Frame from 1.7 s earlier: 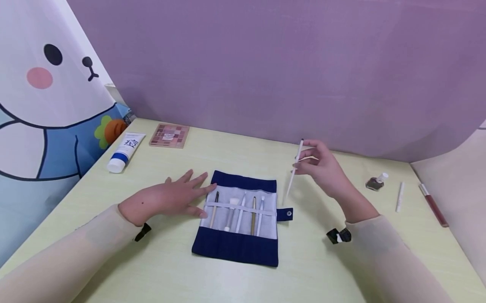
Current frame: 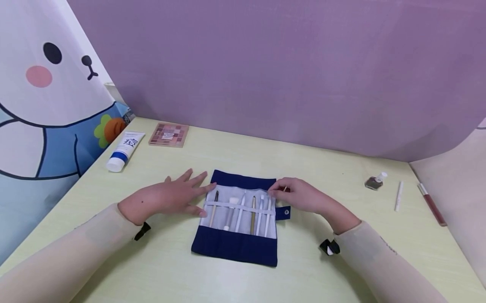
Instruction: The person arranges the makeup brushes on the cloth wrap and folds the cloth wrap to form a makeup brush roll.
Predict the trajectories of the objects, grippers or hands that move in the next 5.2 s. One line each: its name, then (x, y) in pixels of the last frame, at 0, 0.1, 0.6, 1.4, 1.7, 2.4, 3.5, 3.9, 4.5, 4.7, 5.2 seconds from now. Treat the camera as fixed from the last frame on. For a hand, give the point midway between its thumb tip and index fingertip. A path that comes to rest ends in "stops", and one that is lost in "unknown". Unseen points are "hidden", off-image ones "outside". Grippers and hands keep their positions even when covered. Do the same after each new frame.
navy cloth brush wrap: (238, 218) (238, 218) (238, 218) (238, 219) (243, 212) (249, 204) (255, 195) (255, 194) (256, 192) stops
thin white makeup brush with dark tip: (268, 214) (268, 214) (268, 215) (268, 216) (269, 207) (266, 189) (256, 170) stops
right hand: (269, 195) (269, 195) (272, 189) (271, 194) (267, 193) (240, 224) (279, 215) (285, 213) (285, 212) (284, 211) (286, 198)

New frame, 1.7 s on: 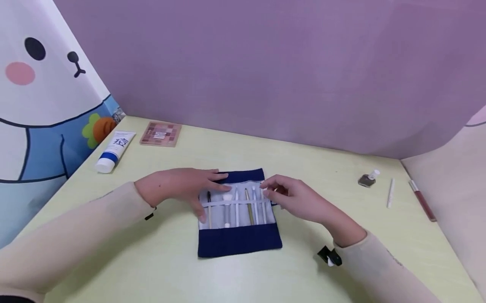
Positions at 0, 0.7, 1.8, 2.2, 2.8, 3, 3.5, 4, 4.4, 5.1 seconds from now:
navy cloth brush wrap: (238, 212) (244, 204) (249, 194) (250, 194) (251, 192) (251, 190) stops
thin white makeup brush with dark tip: (264, 206) (261, 188) (250, 169) stops
left hand: (218, 206) (222, 206) (225, 226) (219, 218) (218, 215) (217, 214) (217, 203) (220, 186) (220, 184) (220, 182)
right hand: (262, 192) (234, 225) (274, 214) (279, 212) (279, 211) (279, 210) (281, 197) (278, 189) stops

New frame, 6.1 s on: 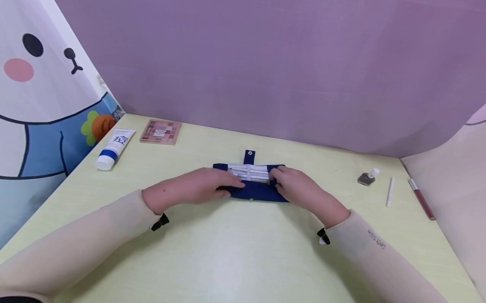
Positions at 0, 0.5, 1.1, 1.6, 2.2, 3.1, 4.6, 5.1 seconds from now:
navy cloth brush wrap: (251, 185) (250, 185) (248, 197) (247, 202) stops
thin white makeup brush with dark tip: (248, 170) (249, 170) (245, 183) hidden hidden hidden hidden hidden
left hand: (233, 190) (233, 198) (230, 207) (227, 198) (222, 191) (229, 186) (237, 199) (236, 202)
right hand: (272, 184) (271, 195) (275, 207) (271, 202) (263, 195) (249, 184) (250, 197) (250, 203)

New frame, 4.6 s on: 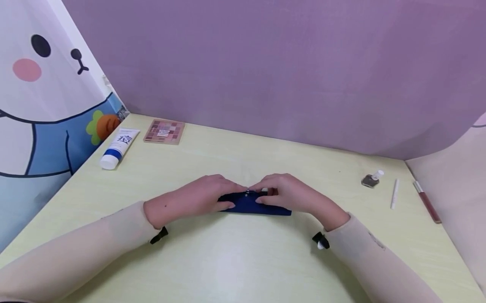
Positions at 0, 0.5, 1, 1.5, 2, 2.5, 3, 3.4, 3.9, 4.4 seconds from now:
navy cloth brush wrap: (248, 203) (248, 203) (246, 203) (246, 203) (247, 202) (248, 202) (250, 194) stops
left hand: (240, 199) (238, 202) (238, 207) (238, 210) (233, 204) (227, 204) (229, 195) (228, 190) (229, 191) (211, 160)
right hand: (252, 197) (252, 203) (250, 207) (249, 208) (257, 202) (264, 203) (264, 196) (265, 194) (267, 186) (309, 159)

